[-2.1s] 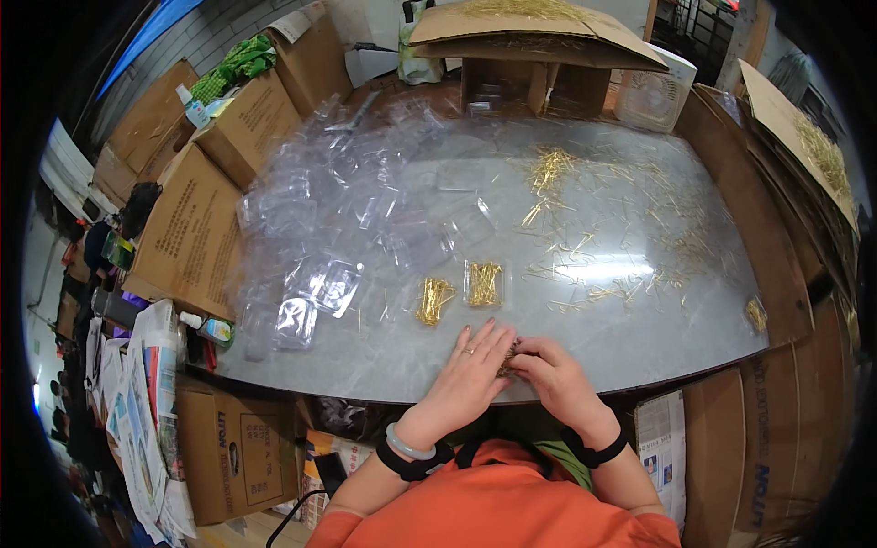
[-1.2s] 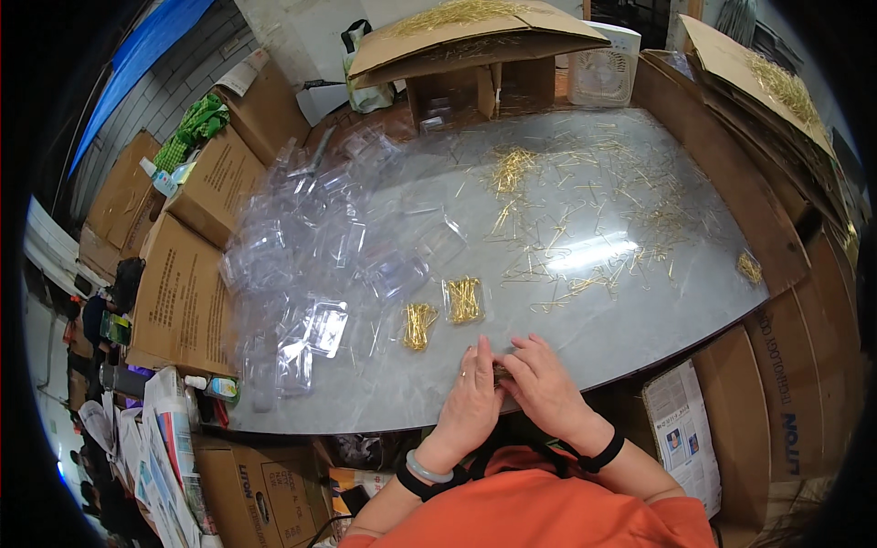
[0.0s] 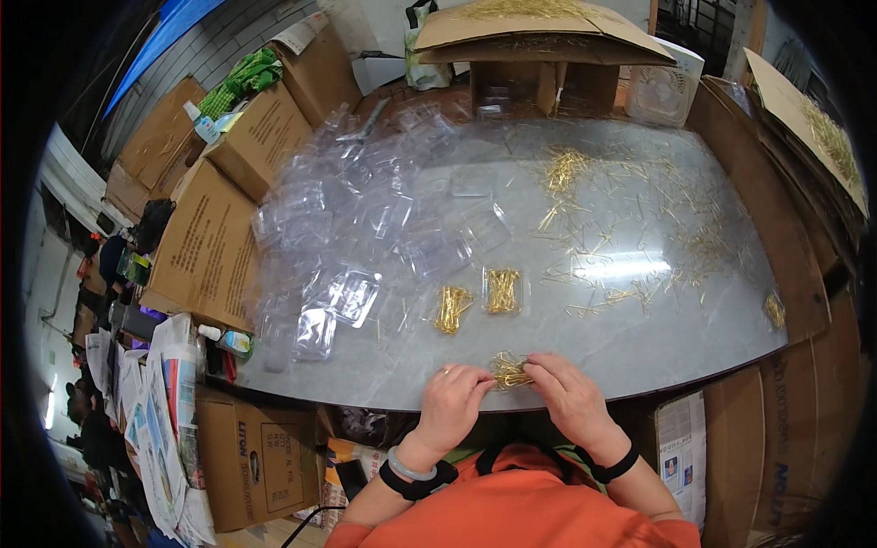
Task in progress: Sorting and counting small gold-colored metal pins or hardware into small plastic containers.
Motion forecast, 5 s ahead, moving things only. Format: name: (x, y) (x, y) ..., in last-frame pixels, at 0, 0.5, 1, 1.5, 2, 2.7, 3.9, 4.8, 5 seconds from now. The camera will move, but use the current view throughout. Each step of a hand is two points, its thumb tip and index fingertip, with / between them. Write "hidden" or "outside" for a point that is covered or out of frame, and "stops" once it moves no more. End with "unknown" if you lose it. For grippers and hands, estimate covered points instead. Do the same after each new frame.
small bunch of gold pins: (511, 371) (514, 363) (525, 371) (535, 371) (536, 370) (534, 369) (511, 367) (537, 366) (528, 365)
clear plastic container of gold pins: (452, 308) (452, 308) (452, 308) (452, 308) (452, 308) (452, 308) (452, 308) (450, 374) (506, 451)
left hand: (491, 383)/(486, 379) (508, 390)/(504, 365) (517, 391)/(519, 351) (518, 387)/(520, 354) (515, 385)/(522, 353) (519, 384)/(522, 355) (487, 377)/(487, 340) (425, 388)/(433, 394) (475, 446)/(481, 455)
right hand: (541, 387)/(530, 367) (544, 388)/(528, 363) (539, 397)/(534, 375) (530, 401)/(530, 393) (523, 409)/(513, 394) (540, 387)/(543, 351) (536, 382)/(525, 356) (562, 376)/(551, 353) (556, 376)/(540, 353)

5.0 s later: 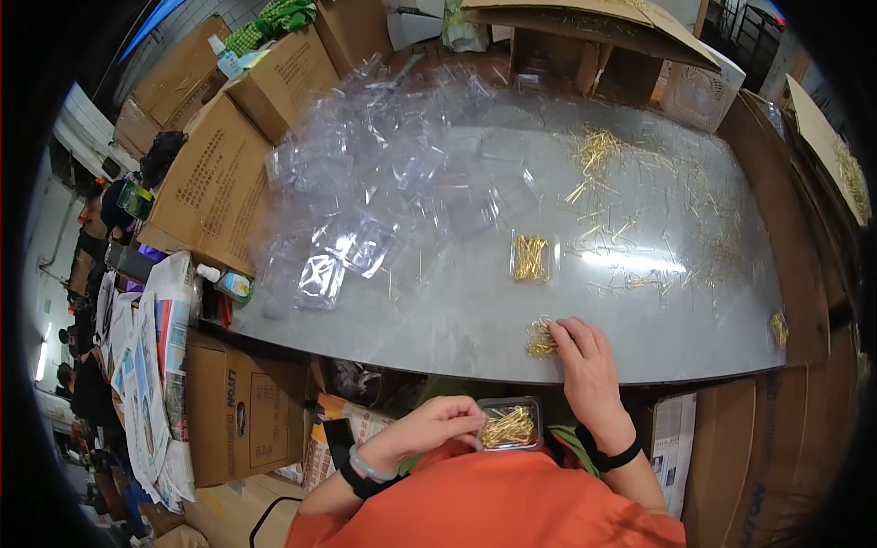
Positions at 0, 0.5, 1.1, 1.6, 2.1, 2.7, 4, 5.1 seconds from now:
small bunch of gold pins: (541, 338) (506, 414) hidden hidden hidden hidden hidden hidden
clear plastic container of gold pins: (508, 425) (504, 415) (511, 344) (516, 352) (534, 349) (535, 352) (524, 364) (525, 357)
left hand: (477, 416)/(480, 426) (486, 407)/(487, 414) (491, 348)/(486, 316) (510, 369)/(505, 332) (533, 376)/(527, 325) (529, 381)/(523, 334) (531, 385)/(521, 331) (511, 362)/(498, 340)
right hand: (567, 354)/(556, 327) (524, 420)/(512, 396) (537, 350)/(527, 326) (534, 354)/(530, 324) (546, 372)/(553, 339) (555, 358)/(561, 344) (529, 369)/(537, 339) (506, 392)/(534, 338)

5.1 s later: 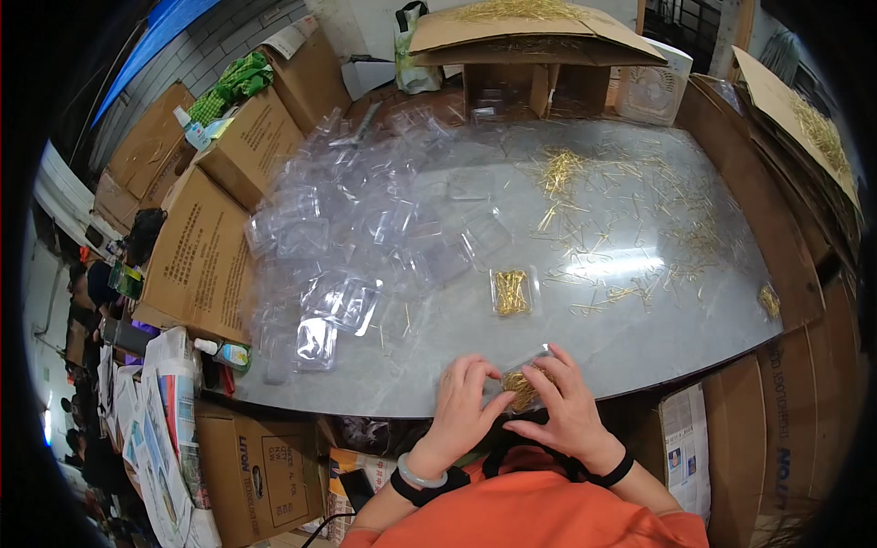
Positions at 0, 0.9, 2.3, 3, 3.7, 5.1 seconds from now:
clear plastic container of gold pins: (521, 386) (538, 363) (538, 382) (538, 386) (537, 385) (542, 379)
left hand: (509, 393)/(494, 374) (531, 384)/(520, 347) (535, 400)/(531, 358) stops
right hand: (510, 421)/(527, 367) (525, 406)/(550, 341) (560, 375)/(560, 360) (557, 378)/(555, 363) (558, 386)/(560, 364) (552, 385)/(559, 371)

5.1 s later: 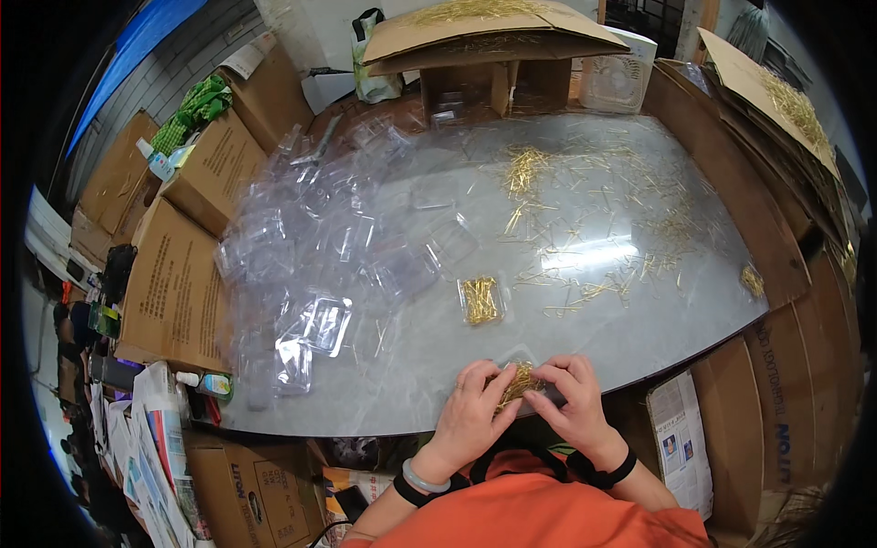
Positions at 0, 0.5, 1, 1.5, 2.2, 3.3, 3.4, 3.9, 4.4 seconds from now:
clear plastic container of gold pins: (519, 385) (501, 386) (501, 385) (495, 388) (503, 385) (495, 394) (500, 396) (499, 376) (515, 389)
left hand: (516, 404)/(510, 367) (511, 406)/(490, 362) (513, 414)/(488, 360) (509, 411)/(480, 356) (513, 415)/(491, 357) (489, 417)/(466, 337) (465, 402)/(447, 334) (500, 394)/(486, 351) (502, 403)/(504, 366)
right hand: (530, 391)/(536, 376) (502, 413)/(506, 399) (532, 402)/(540, 400) (486, 399)/(504, 354) (499, 387)/(512, 348) (488, 405)/(505, 356) (491, 402)/(507, 354) (504, 408)/(532, 330) (529, 378)/(531, 352)

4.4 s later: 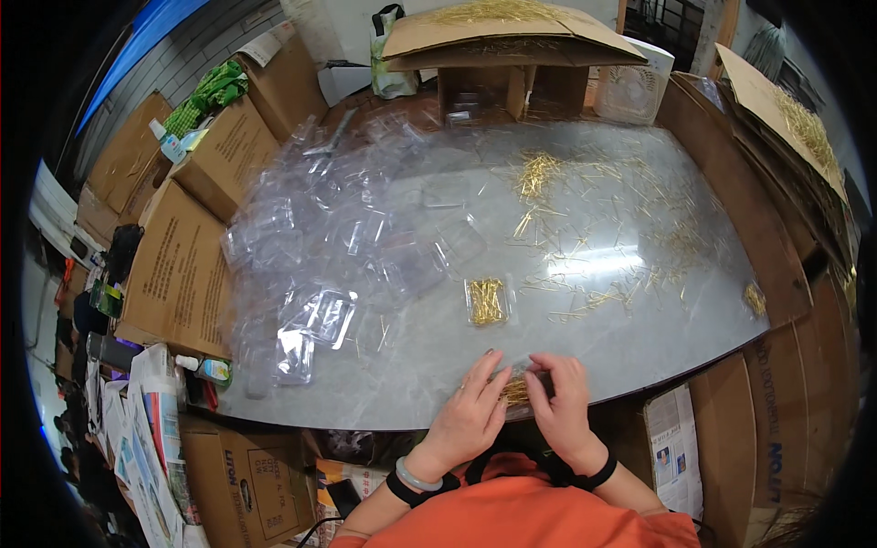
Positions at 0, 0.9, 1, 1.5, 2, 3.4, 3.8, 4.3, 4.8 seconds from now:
clear plastic container of gold pins: (518, 390) (496, 398) (497, 401) (518, 391) (703, 326) (734, 307) stops
small bunch of gold pins: hidden hidden hidden hidden hidden (543, 342) (541, 349) (517, 375) (523, 382)
left hand: (502, 404)/(506, 368) (457, 402)/(481, 352) (447, 399)/(481, 351) (521, 412)/(515, 362) (518, 419)/(501, 367) (502, 403)/(500, 375) (499, 402)/(500, 379) (504, 409)/(482, 350) (522, 400)/(516, 352)
right hand: (530, 381)/(534, 356) (486, 427)/(501, 369) (490, 423)/(503, 373) (509, 401)/(523, 356) (690, 337)/(714, 319) (538, 377)/(537, 342) (518, 387)/(552, 339) (548, 394)/(546, 364) (532, 387)/(539, 351)

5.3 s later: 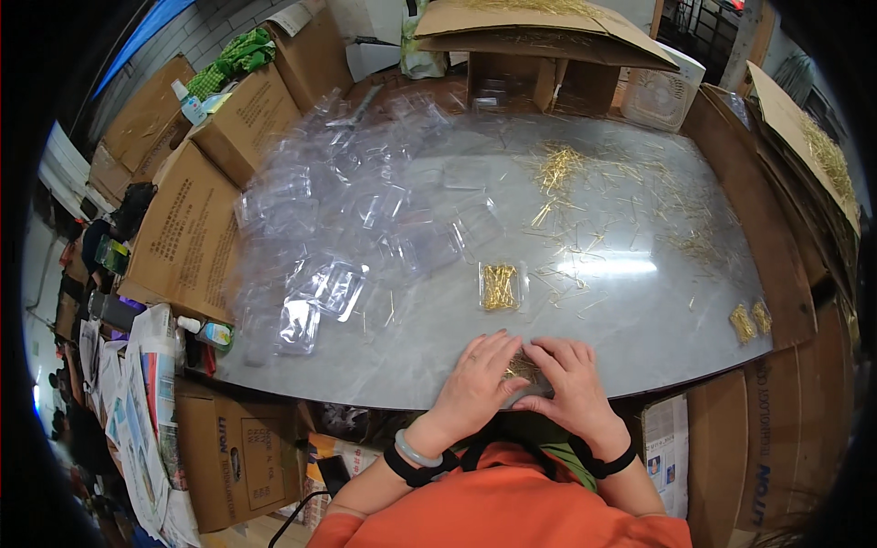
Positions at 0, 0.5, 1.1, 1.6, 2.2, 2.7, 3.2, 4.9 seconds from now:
small bunch of gold pins: (521, 369) (506, 371) (529, 368) (519, 369) (494, 370) (491, 372) (507, 366) (528, 370)
left hand: (516, 380)/(517, 336) (493, 391)/(503, 345) (512, 382)/(515, 342) (498, 382)/(513, 346) (493, 388)/(490, 325) (476, 384)/(465, 380) (500, 387)/(500, 358) (517, 385)/(521, 337)
right hand: (519, 390)/(529, 356) (516, 385)/(520, 364) (544, 387)/(548, 346) (534, 390)/(526, 344) (509, 387)/(503, 353) (512, 389)/(507, 366) (527, 389)/(518, 356) (549, 364)/(531, 345)

